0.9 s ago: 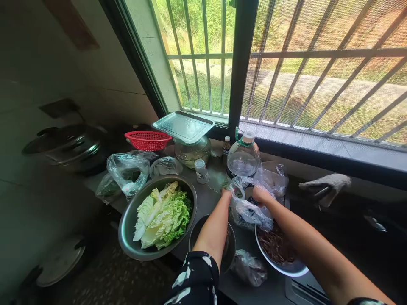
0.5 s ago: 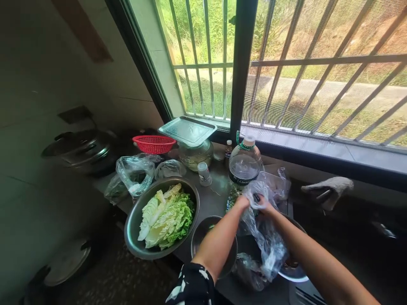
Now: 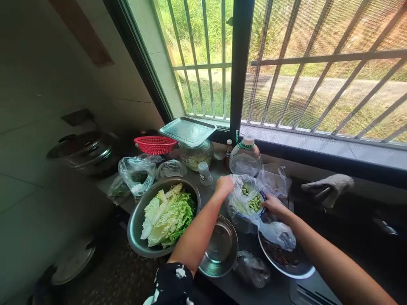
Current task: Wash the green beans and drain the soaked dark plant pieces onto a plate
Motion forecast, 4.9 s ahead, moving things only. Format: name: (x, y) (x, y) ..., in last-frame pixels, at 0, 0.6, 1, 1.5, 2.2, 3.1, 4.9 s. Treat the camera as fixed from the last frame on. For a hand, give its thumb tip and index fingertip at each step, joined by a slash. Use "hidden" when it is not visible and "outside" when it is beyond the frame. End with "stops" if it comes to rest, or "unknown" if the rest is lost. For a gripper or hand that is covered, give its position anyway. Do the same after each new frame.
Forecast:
clear plastic bag of green beans: (249, 208) (252, 208) (253, 208) (253, 209) (251, 208) (254, 207) (259, 209)
blue-rimmed bowl of green beans: (250, 202) (258, 200) (263, 203) (262, 204) (258, 205) (262, 208) outside
left hand: (234, 179)/(232, 181) (235, 173)/(236, 174) (239, 175)/(238, 173) (243, 180)/(238, 175) (235, 188)/(234, 179) (238, 185)/(235, 178) (374, 285)/(372, 286)
right hand: (262, 205)/(260, 198) (273, 209)/(273, 199) (278, 214)/(277, 205) (279, 216)/(277, 208) (275, 209)/(274, 203) (276, 215)/(274, 207) outside

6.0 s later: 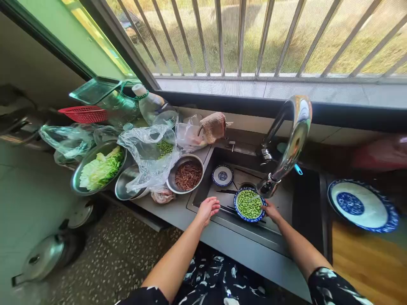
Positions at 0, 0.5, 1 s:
blue-rimmed bowl of green beans: (249, 204) (245, 206) (238, 209)
left hand: (216, 199)/(216, 198) (207, 205)/(209, 204) (185, 202)/(186, 201)

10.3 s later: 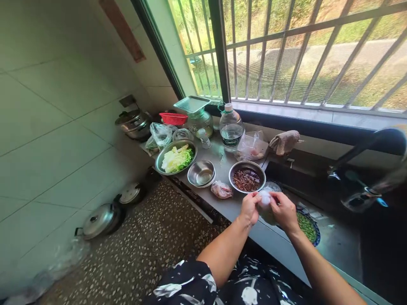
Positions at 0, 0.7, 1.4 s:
clear plastic bag of green beans: (268, 202) (200, 199) (218, 184)
left hand: (264, 196)/(261, 194) (200, 199)/(199, 196) (216, 190)/(219, 182)
right hand: (269, 198)/(267, 196) (216, 188)/(218, 186) (225, 196)/(227, 191)

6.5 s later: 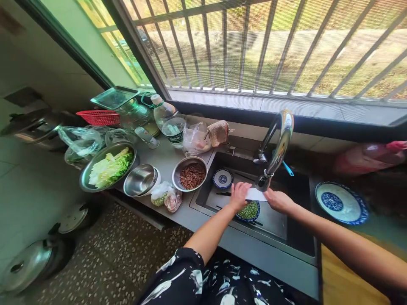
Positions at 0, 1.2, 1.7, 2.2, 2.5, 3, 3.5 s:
steel soaking bowl: (190, 175) (198, 177) (241, 215) (281, 258) stops
soaked dark plant pieces: (192, 175) (200, 180) (242, 217) (283, 260) (276, 262) (280, 264) (280, 259)
blue and white patterned plate: (254, 194) (267, 207) (310, 237) (376, 282) (384, 289) stops
left hand: (248, 198)/(250, 186) (199, 196)/(201, 189) (227, 229)/(229, 227) (257, 262)/(260, 257) (260, 260)/(261, 252) (270, 273)/(278, 241) (272, 249)/(271, 247)
right hand: (268, 197)/(262, 191) (277, 221)/(278, 216) unknown

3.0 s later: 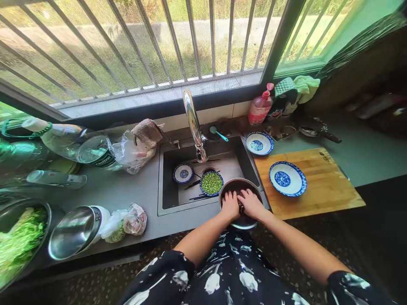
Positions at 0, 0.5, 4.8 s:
left hand: (239, 217)/(237, 192) (234, 200)/(235, 200) (237, 194)/(238, 195)
right hand: (244, 209)/(238, 196) (243, 201)/(241, 200) (236, 197)/(233, 202)

